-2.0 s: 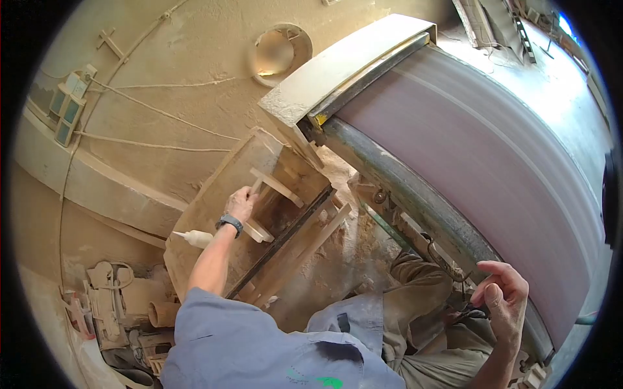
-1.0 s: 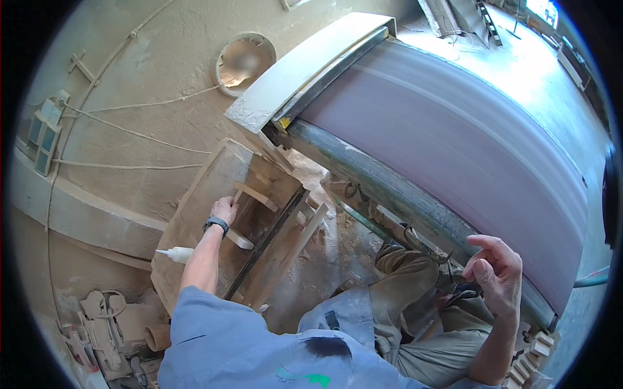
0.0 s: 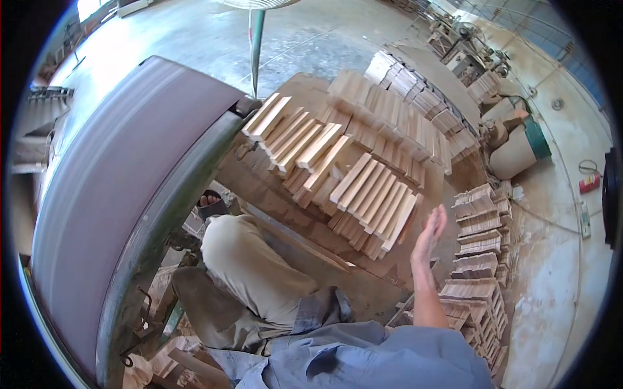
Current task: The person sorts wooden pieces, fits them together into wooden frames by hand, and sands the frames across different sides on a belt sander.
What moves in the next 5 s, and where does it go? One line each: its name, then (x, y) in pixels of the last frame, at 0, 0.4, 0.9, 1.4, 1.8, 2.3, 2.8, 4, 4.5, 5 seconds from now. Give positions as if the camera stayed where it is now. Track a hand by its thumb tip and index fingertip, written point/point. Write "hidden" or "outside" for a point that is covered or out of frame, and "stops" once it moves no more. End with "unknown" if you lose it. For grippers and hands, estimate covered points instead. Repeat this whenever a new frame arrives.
H-shaped wooden frame: (397, 224) (399, 222) (420, 236) (137, 269) (72, 272) (86, 252) (95, 235) (101, 215) (90, 242) (70, 274)
left hand: (134, 367)/(130, 363) (131, 378)/(126, 373) (131, 387)/(126, 381) (108, 346)/(104, 325) (68, 286)/(69, 280) (83, 258)/(72, 248) (91, 239)/(79, 229) (94, 214)/(84, 205) unknown
right hand: (437, 214)/(439, 205) (394, 233)/(408, 220) (421, 232)/(427, 226) (183, 244)/(166, 232) (78, 265)/(74, 266) (86, 248)/(85, 251) (91, 227)/(92, 229) (97, 205)/(97, 208) (90, 236)/(89, 235) (65, 252)/(77, 266)

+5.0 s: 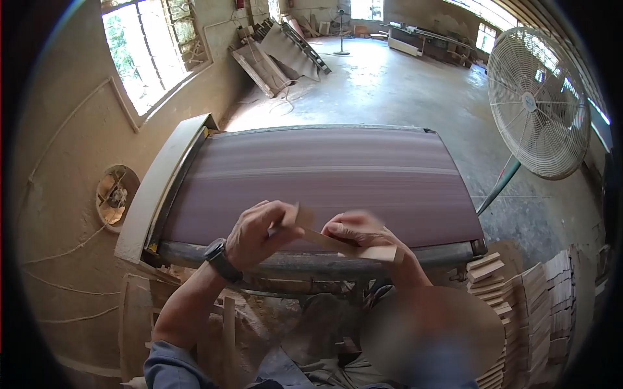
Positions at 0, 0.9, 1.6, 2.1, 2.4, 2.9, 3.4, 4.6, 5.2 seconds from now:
H-shaped wooden frame: (328, 241) (337, 221) (330, 214) (315, 214) (320, 212) (321, 212) (317, 213) (385, 213) (335, 204)
left hand: (301, 234)/(298, 220) (322, 187)/(315, 173) (329, 182)/(324, 170) (310, 182)/(304, 169) (315, 181)/(310, 167) (317, 179)/(312, 166) (314, 181)/(308, 168) (370, 173)/(356, 193) (310, 172)/(307, 188)
right hand: (331, 220)/(324, 235) (346, 222)/(346, 218) (337, 214)/(338, 212) (323, 213)/(323, 211) (325, 212)/(325, 208) (327, 212)/(327, 206) (324, 214)/(323, 209) (406, 191)/(411, 185) (356, 186)/(357, 195)

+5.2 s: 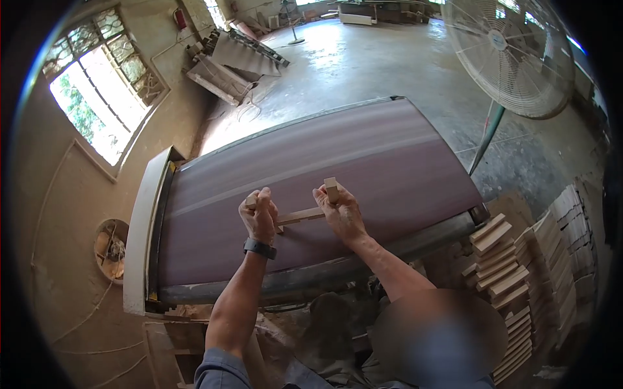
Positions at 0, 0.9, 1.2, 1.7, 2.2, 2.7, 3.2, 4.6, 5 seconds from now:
H-shaped wooden frame: (301, 215) (271, 218) (284, 222) (278, 250) (294, 215) (271, 213) (272, 216) (308, 258) (325, 240)
left hand: (265, 188)/(266, 206) (241, 193)/(238, 211) (254, 194)/(251, 214) (253, 197)/(255, 209) (230, 189)/(264, 209) (224, 199)/(246, 219) (225, 205)/(248, 208) outside (299, 385)/(294, 383)
right hand: (319, 189)/(323, 198) (287, 195)/(291, 200) (302, 202)/(304, 195) (317, 238)/(300, 227) (314, 207)/(320, 225) (287, 202)/(304, 218) (285, 205)/(297, 220) (300, 237)/(300, 234) (308, 207)/(306, 200)

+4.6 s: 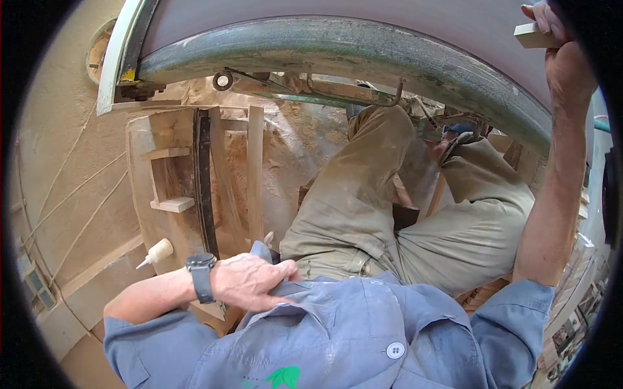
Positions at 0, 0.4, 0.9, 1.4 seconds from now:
left hand: (293, 305)/(284, 281) (315, 241)/(308, 232) outside outside

